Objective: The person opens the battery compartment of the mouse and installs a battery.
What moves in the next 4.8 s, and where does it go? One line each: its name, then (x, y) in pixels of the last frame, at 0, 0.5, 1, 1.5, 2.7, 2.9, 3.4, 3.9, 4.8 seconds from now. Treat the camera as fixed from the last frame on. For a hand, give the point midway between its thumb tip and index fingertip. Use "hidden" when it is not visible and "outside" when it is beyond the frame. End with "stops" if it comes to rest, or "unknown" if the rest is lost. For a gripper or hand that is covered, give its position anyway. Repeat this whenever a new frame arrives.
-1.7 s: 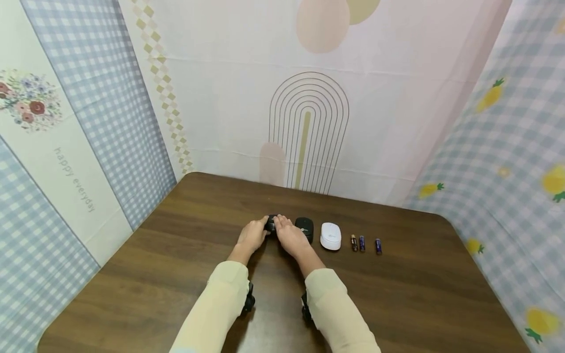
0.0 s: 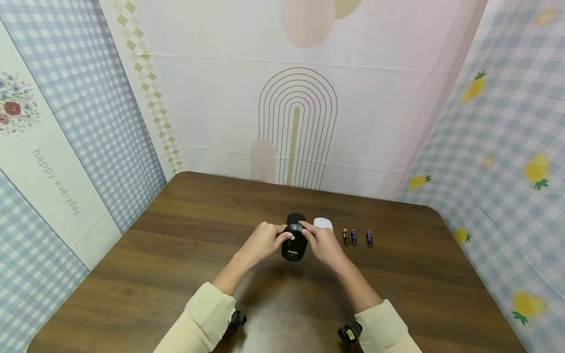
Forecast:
black wireless mouse: (294, 243) (306, 249) (309, 252) (311, 252) (308, 253) stops
left hand: (293, 235) (302, 232) (307, 232) (308, 235) (306, 237) (306, 237) (305, 238) (305, 238) (307, 242)
right hand: (302, 226) (315, 227) (317, 232) (317, 236) stops

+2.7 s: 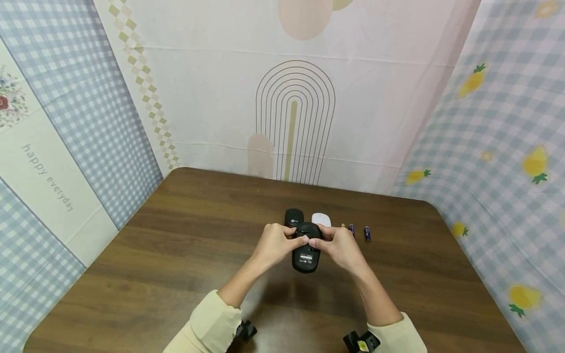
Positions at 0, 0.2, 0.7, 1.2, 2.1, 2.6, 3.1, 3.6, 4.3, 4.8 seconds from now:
black wireless mouse: (306, 249) (305, 249) (304, 249) (304, 250) (305, 253) (304, 253) (302, 252) (299, 252) (279, 248) (258, 251)
black battery cover: (308, 227) (307, 227) (307, 227) (308, 225) (306, 223) (305, 223) (305, 220) (305, 217) (288, 216) (275, 221)
left hand: (305, 233) (304, 233) (303, 234) (304, 234) (306, 238) (302, 238) (300, 237) (297, 238) (277, 235) (254, 238)
right hand: (314, 232) (314, 231) (312, 232) (313, 229) (312, 231) (311, 230) (311, 227) (309, 224) (293, 222) (279, 227)

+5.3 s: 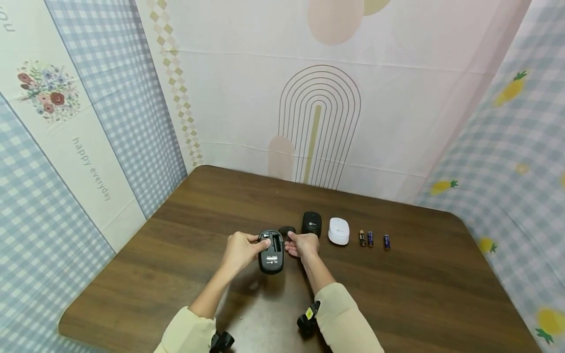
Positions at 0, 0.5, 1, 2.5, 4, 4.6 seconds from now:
black wireless mouse: (271, 252) (271, 250) (271, 250) (276, 252) (297, 265) (297, 264)
left hand: (268, 239) (268, 238) (268, 238) (273, 240) (295, 251) (295, 250)
right hand: (290, 235) (290, 238) (290, 240) (299, 239) (362, 238) (357, 243)

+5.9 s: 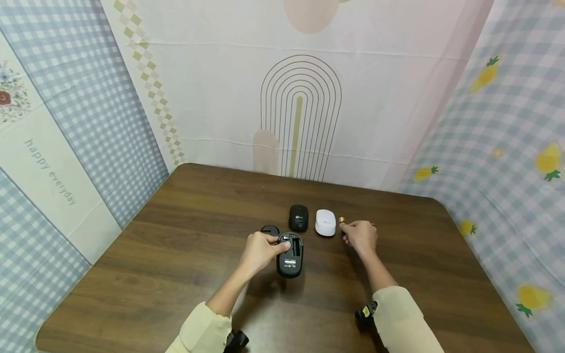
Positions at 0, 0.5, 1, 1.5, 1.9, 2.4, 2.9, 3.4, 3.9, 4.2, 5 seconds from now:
black and gold battery: (342, 223) (334, 226) (324, 227) (313, 230) (305, 235) (300, 239) (299, 243) stops
right hand: (343, 227) (336, 230) (326, 231) (316, 236) (306, 241) (302, 244) (304, 248) (304, 236) stops

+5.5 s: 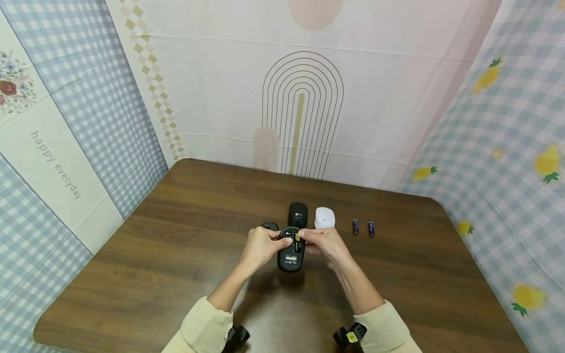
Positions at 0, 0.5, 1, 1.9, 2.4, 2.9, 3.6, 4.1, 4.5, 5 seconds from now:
black wireless mouse: (290, 250) (291, 250) (291, 250) (291, 249) (291, 249) (291, 250) (286, 248) (268, 241) (257, 236) (249, 228)
black and gold battery: (298, 242) (298, 242) (298, 242) (298, 242) (297, 241) (297, 242) (292, 240) (273, 233) (262, 228) (255, 221)
left hand: (290, 236) (291, 235) (291, 236) (292, 236) (291, 238) (291, 237) (285, 235) (267, 229) (256, 225) (248, 218)

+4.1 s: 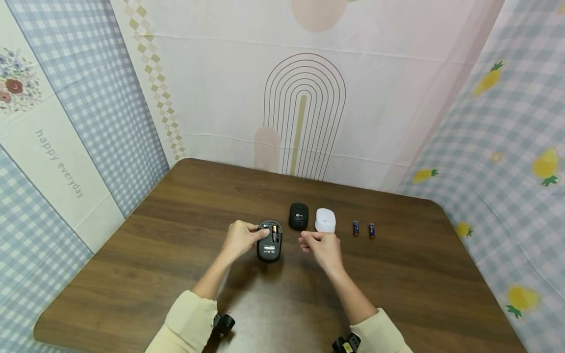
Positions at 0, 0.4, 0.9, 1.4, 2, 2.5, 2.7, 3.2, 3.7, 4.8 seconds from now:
black wireless mouse: (269, 241) (258, 237) (250, 229) (244, 227) stops
black and gold battery: (275, 233) (264, 229) (256, 222) (249, 221) stops
left hand: (268, 229) (258, 225) (250, 218) (243, 215) (243, 218) (243, 218) (243, 218) (243, 214) (283, 209) (296, 219)
right hand: (304, 234) (306, 235) (310, 236) (309, 238) (312, 239) (313, 239) (313, 239) (314, 232) (307, 217) (302, 221)

